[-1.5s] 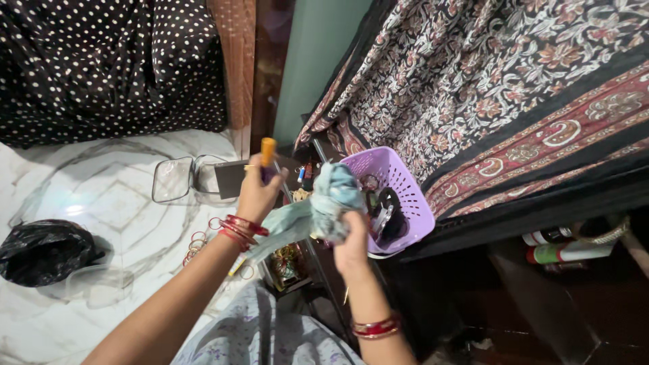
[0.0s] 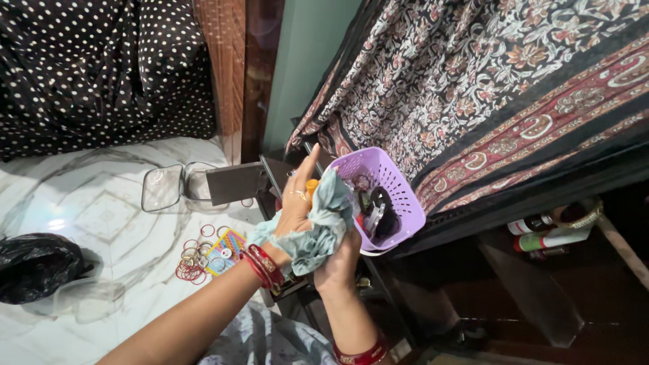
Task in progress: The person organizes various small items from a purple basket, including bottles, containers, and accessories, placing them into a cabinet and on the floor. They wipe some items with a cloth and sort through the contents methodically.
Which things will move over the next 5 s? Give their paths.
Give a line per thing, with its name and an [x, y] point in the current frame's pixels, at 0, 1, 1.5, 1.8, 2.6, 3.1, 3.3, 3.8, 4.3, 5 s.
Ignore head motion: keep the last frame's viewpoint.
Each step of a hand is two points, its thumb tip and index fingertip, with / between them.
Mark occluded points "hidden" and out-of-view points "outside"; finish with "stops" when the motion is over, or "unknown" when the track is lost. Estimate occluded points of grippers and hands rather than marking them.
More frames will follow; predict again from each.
light blue cloth: [316, 229] [312, 263] [323, 264] [342, 266] [353, 260] [361, 273] [359, 272] [354, 271] [325, 239] [298, 196]
small purple bottle with orange cap: [312, 189] [327, 203] [331, 200] [366, 212] [559, 291] [541, 273] [536, 270] [538, 265] [572, 284] [572, 284]
left hand: [335, 213]/[326, 167] [338, 204]/[340, 168] [348, 209]/[357, 189] [368, 215]/[369, 177] [357, 240]/[360, 238] [372, 257]/[367, 251] [370, 255]/[365, 247] [365, 254]/[359, 245] [329, 221]/[318, 211] [298, 186]/[290, 181]
right hand: [338, 216]/[330, 197] [340, 215]/[325, 203] [351, 214]/[351, 215] [349, 231]/[362, 212] [531, 282]/[543, 289] [518, 271]/[530, 273] [514, 270]/[529, 270] [517, 268]/[538, 267] [383, 205]/[385, 196] [351, 196]/[347, 192]

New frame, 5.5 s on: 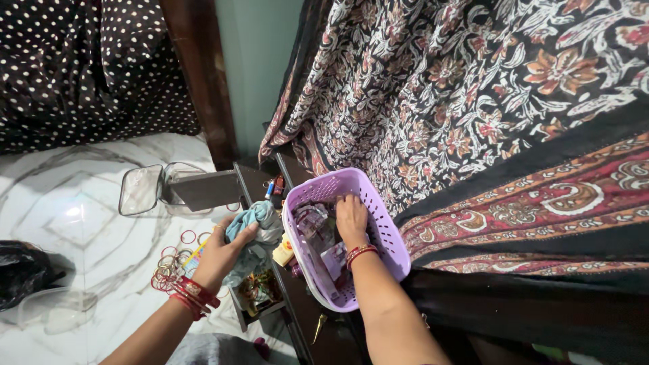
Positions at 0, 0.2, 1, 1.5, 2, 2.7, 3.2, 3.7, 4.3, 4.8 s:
light blue cloth: [255, 235] [256, 232] [244, 236] [249, 270] [215, 295] [218, 297] [195, 270] [224, 272] [202, 267] [225, 265]
small round clear container with pink contents: hidden hidden hidden [257, 219] [216, 234] [196, 226] [205, 225] [216, 224] [211, 211] [223, 208]
left hand: [253, 227]/[247, 220] [253, 226]/[248, 218] [240, 230]/[236, 223] [240, 237]/[239, 202] [195, 237]/[228, 224] [177, 201]/[215, 218] [206, 225]/[237, 224] [203, 235]/[215, 203] [212, 224]/[225, 209] [214, 219]/[220, 199]
right hand: [343, 205]/[342, 200] [333, 212]/[337, 201] [336, 200]/[343, 199] [266, 223]/[271, 216] [225, 245]/[234, 236] [237, 269]/[253, 237] [191, 246]/[209, 223] [272, 199]/[259, 180] [191, 247]/[203, 216] [247, 218]/[253, 197]

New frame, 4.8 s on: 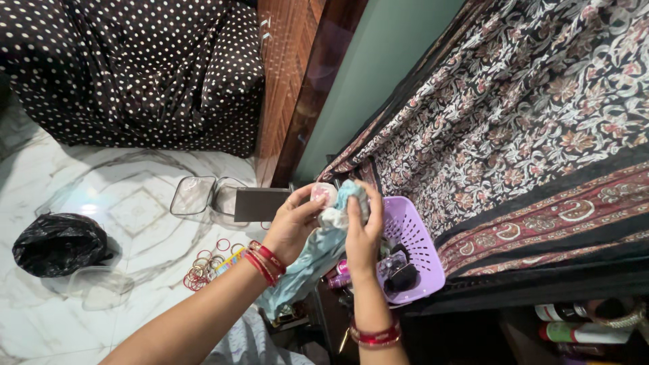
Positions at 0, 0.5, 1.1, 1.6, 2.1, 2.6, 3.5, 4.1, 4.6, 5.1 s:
light blue cloth: [330, 231] [316, 238] [328, 238] [335, 253] [342, 290] [381, 337] [352, 300] [312, 269] [308, 240] [319, 239]
small round clear container with pink contents: [322, 195] [314, 187] [341, 195] [387, 213] [515, 288] [505, 295] [506, 275] [504, 253] stops
left hand: [318, 200]/[318, 188] [308, 191]/[316, 192] [331, 199]/[331, 190] [340, 205]/[351, 204] [356, 232]/[365, 232] [412, 282]/[418, 285] [382, 257]/[384, 258] [337, 219]/[341, 220] [321, 206]/[324, 207] [326, 204]/[328, 206]
right hand: [353, 199]/[358, 186] [314, 233]/[315, 213] [348, 222]/[360, 200] [370, 225]/[396, 201] [493, 287]/[528, 289] [496, 303]/[510, 304] [496, 273]/[515, 274] [431, 235]/[432, 229] [359, 244]/[361, 244] [373, 226]/[373, 226]

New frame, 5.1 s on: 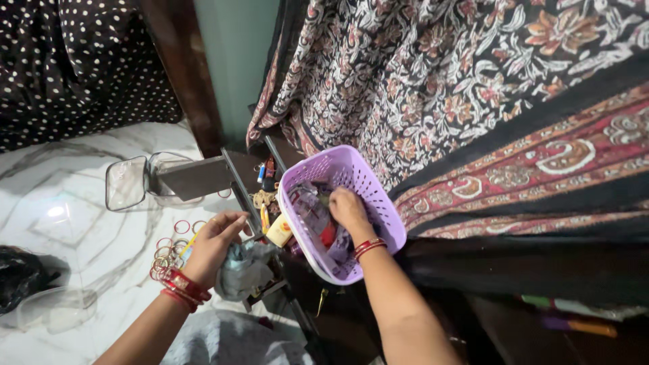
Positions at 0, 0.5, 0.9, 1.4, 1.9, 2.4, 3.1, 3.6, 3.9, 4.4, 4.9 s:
light blue cloth: [243, 270] [241, 266] [236, 266] [273, 286] [216, 257] [236, 288] [29, 304] [247, 277] outside outside outside
green bottle with green cap: [326, 200] [331, 194] [330, 196] [319, 192] [192, 214] [130, 222] [148, 238] [164, 253] [201, 221] [101, 238] outside
left hand: [242, 220]/[250, 218] [237, 219]/[244, 216] [238, 218]/[245, 216] [330, 219]/[308, 189] [188, 193]/[198, 189] [154, 238]/[137, 227] [169, 294]/[165, 275] [184, 294]/[165, 231] [161, 207]/[180, 195] [89, 264]/[108, 166] outside
right hand: [332, 204]/[332, 203] [338, 202]/[339, 202] [340, 199]/[351, 192] [329, 220]/[332, 200] [219, 284]/[245, 248] [295, 317]/[284, 272] [110, 296]/[126, 258] [334, 328]/[322, 249] outside/[196, 262] outside/[52, 291] outside/[87, 253]

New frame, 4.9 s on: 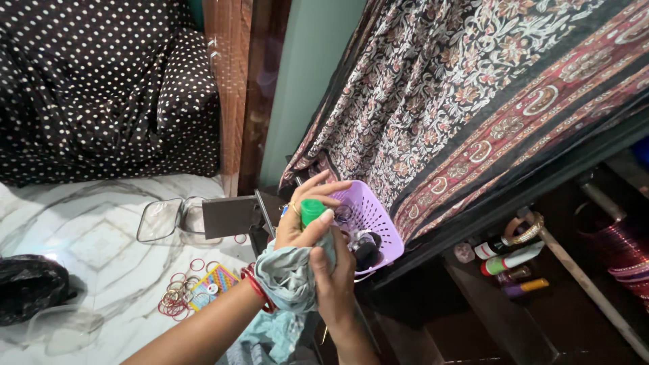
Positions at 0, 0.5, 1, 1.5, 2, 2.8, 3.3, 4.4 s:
light blue cloth: [291, 279] [291, 283] [298, 275] [349, 211] [297, 233] [324, 256] [328, 288] [307, 289]
green bottle with green cap: [313, 215] [296, 209] [290, 210] [304, 218] [292, 205] [325, 194] [326, 218] [310, 195]
left hand: [330, 214]/[336, 204] [315, 201]/[330, 208] [305, 201]/[309, 201] [306, 202]/[312, 190] [291, 198]/[290, 191] [327, 210]/[338, 191] [325, 224]/[331, 200] [300, 190]/[318, 179]
right hand: [315, 249]/[323, 216] [329, 248]/[317, 236] [351, 225]/[332, 219] [336, 228]/[327, 193] [302, 245]/[309, 218] [337, 227]/[343, 215] [367, 221]/[358, 216] [326, 261]/[327, 243]

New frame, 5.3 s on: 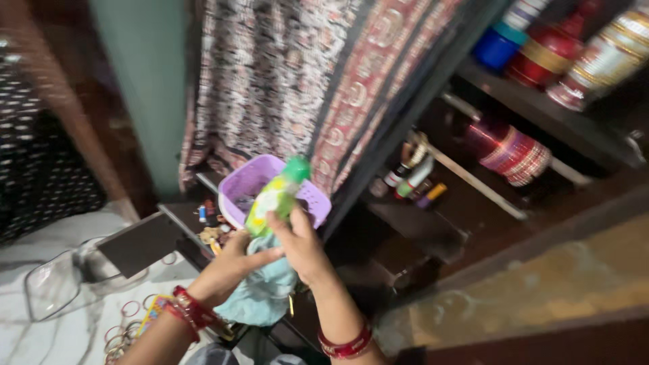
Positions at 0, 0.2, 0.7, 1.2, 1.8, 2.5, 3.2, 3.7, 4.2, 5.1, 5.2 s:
light blue cloth: [261, 286] [273, 289] [283, 270] [283, 270] [298, 255] [316, 232] [305, 222] [302, 223] [294, 202] [235, 296] [214, 309]
green bottle with green cap: [277, 198] [302, 211] [470, 215] [486, 205] outside outside outside outside outside hidden hidden
left hand: [279, 252]/[272, 226] [285, 267]/[272, 233] [295, 261]/[285, 236] [295, 264]/[289, 238] [305, 255]/[301, 231] [322, 237]/[318, 212] [312, 222]/[311, 197] [315, 218]/[307, 188] [310, 192]/[294, 158] [211, 236]/[246, 252] [203, 233]/[233, 254]
right hand: [273, 216]/[273, 196] [296, 228]/[297, 205] [451, 214]/[469, 217] [464, 203]/[481, 211] outside outside outside outside [556, 94]/[594, 78] [258, 249]/[257, 258] [226, 282]/[229, 253]

